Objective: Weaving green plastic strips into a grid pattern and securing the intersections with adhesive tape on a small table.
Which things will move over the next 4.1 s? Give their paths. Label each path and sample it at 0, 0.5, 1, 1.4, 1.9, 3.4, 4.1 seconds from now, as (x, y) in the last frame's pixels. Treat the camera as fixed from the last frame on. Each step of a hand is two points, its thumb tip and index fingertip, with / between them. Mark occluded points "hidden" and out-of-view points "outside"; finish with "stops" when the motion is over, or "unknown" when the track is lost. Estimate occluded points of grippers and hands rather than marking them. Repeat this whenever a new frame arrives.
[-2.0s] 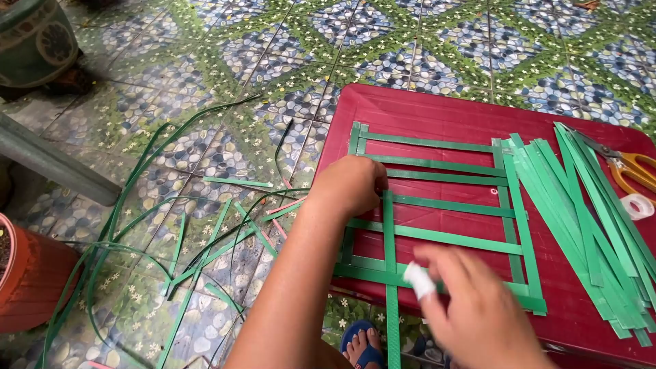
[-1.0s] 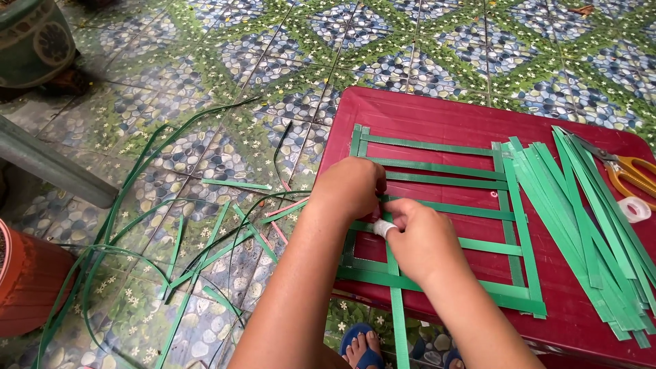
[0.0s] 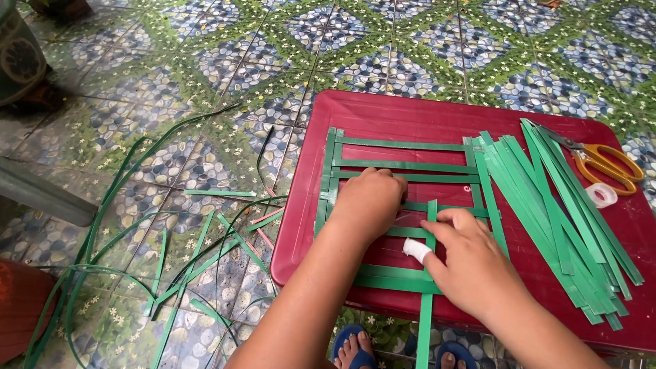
single green plastic strip: (427, 287) (438, 286) (428, 289) (415, 289) (423, 291) (423, 288) (414, 270)
left hand: (389, 206)/(397, 198) (395, 206)/(400, 201) (396, 204)/(400, 200) (396, 199)/(402, 198) (389, 200)/(395, 194) (431, 235)/(405, 202) (397, 182)/(395, 174)
right hand: (424, 255)/(425, 223) outside/(432, 269) (430, 343)/(414, 302) (423, 328)/(398, 299) (429, 327)/(413, 309) (433, 320)/(414, 308) (411, 337)/(407, 325)

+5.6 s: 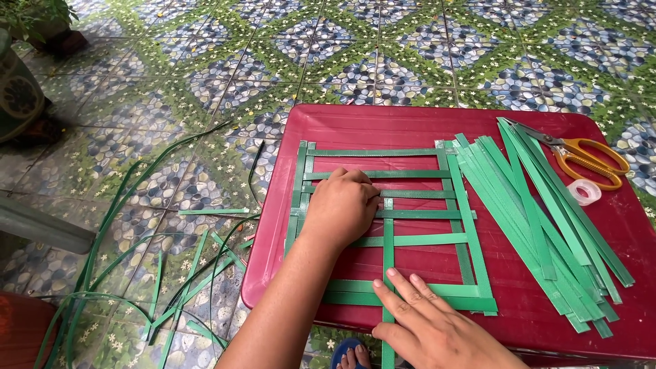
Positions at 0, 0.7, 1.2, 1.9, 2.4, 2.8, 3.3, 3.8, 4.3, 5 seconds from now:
single green plastic strip: (388, 279) (390, 277) (389, 277) (389, 272) (388, 266) (388, 263) (387, 258) (386, 249) (384, 246) (383, 238)
left hand: (377, 199)/(379, 192) (376, 198)/(378, 192) (373, 200)/(377, 193) (374, 200)/(377, 193) (375, 201)/(375, 190) (359, 184)/(361, 164) (356, 183)/(362, 168) (373, 168)/(365, 166) (369, 161)/(371, 162) (380, 152)/(371, 157)
right hand: (391, 348)/(377, 326) outside/(382, 331) (389, 352)/(383, 333) (387, 349)/(388, 335) (384, 366)/(378, 325) (395, 339)/(377, 320) (404, 334)/(377, 308) (397, 338)/(380, 309) (394, 347)/(379, 309) (395, 334)/(381, 305)

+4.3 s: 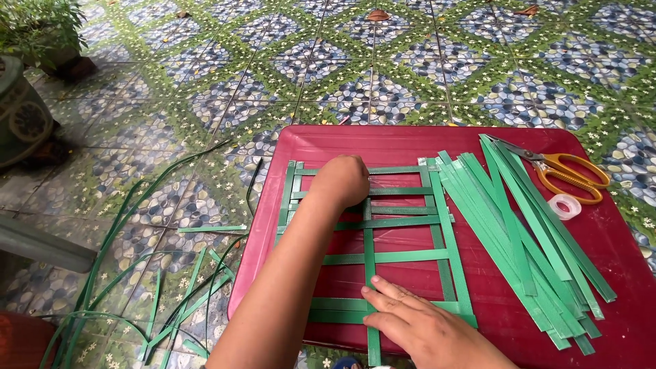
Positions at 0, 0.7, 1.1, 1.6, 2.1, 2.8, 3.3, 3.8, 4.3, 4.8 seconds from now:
single green plastic strip: (370, 260) (370, 252) (368, 243) stops
left hand: (356, 177)/(358, 178) (368, 168)/(359, 174) (368, 159)/(356, 168) (344, 246)/(329, 227) (343, 241)/(342, 211) (343, 249)/(343, 222) (358, 263)/(350, 250) (359, 266)/(350, 249) (270, 249)/(268, 235) (270, 260)/(273, 249)
right hand: (377, 362)/(364, 323) (378, 349)/(366, 319) (385, 357)/(365, 315) (388, 334)/(373, 301) (415, 290)/(403, 249) (457, 264)/(443, 239) (442, 281)/(444, 235) (452, 279)/(448, 257) (449, 284)/(440, 261) (441, 292)/(432, 271)

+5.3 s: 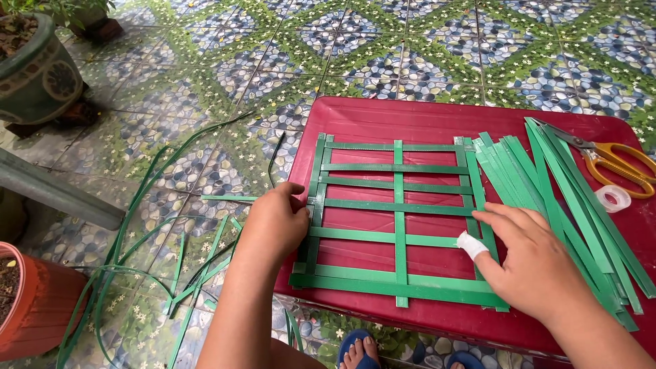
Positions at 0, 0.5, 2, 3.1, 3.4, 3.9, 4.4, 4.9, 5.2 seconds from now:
single green plastic strip: (400, 220) (400, 220) (400, 218) (341, 214) (335, 212) (332, 210) stops
left hand: (300, 212)/(301, 192) (336, 201)/(328, 174) (422, 226)/(411, 184) (368, 220)/(354, 188) (360, 218)/(349, 186) (353, 218)/(346, 183) (341, 218)/(336, 184) stops
right hand: (477, 249)/(476, 215) (463, 239)/(462, 201) (443, 220)/(445, 181) (428, 224)/(441, 183) stops

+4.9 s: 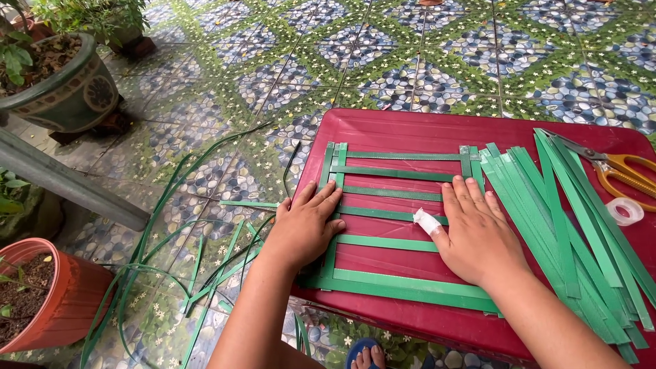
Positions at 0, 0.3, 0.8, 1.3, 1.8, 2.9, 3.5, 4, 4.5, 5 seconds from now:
left hand: (343, 223)/(340, 191) (343, 224)/(341, 190) (343, 224)/(340, 190) (342, 222)/(340, 188) (342, 222)/(340, 188) (319, 192)/(322, 172) (363, 201)/(356, 174) (370, 202)/(361, 177) stops
right hand: (435, 230)/(446, 190) (434, 230)/(447, 190) (436, 231)/(446, 190) (432, 223)/(445, 184) (434, 224)/(445, 184) (456, 214)/(455, 184) (460, 225)/(459, 200) (456, 224)/(463, 199) (459, 215)/(463, 187) (458, 210)/(463, 183)

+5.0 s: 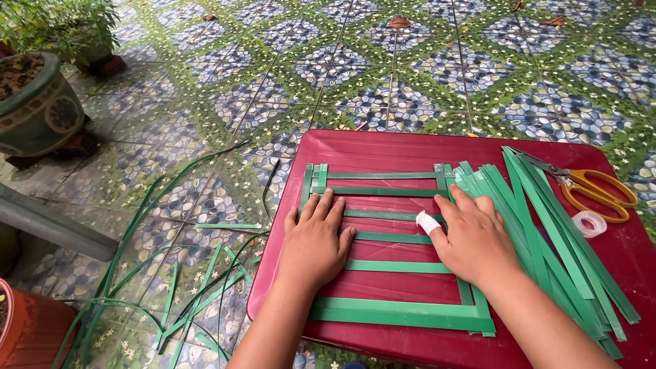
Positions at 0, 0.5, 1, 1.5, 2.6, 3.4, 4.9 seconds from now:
left hand: (353, 228)/(342, 201) (354, 228)/(342, 200) (353, 228)/(342, 200) (351, 224)/(343, 201) (350, 219)/(342, 195) (350, 218)/(341, 196) (364, 237)/(350, 211)

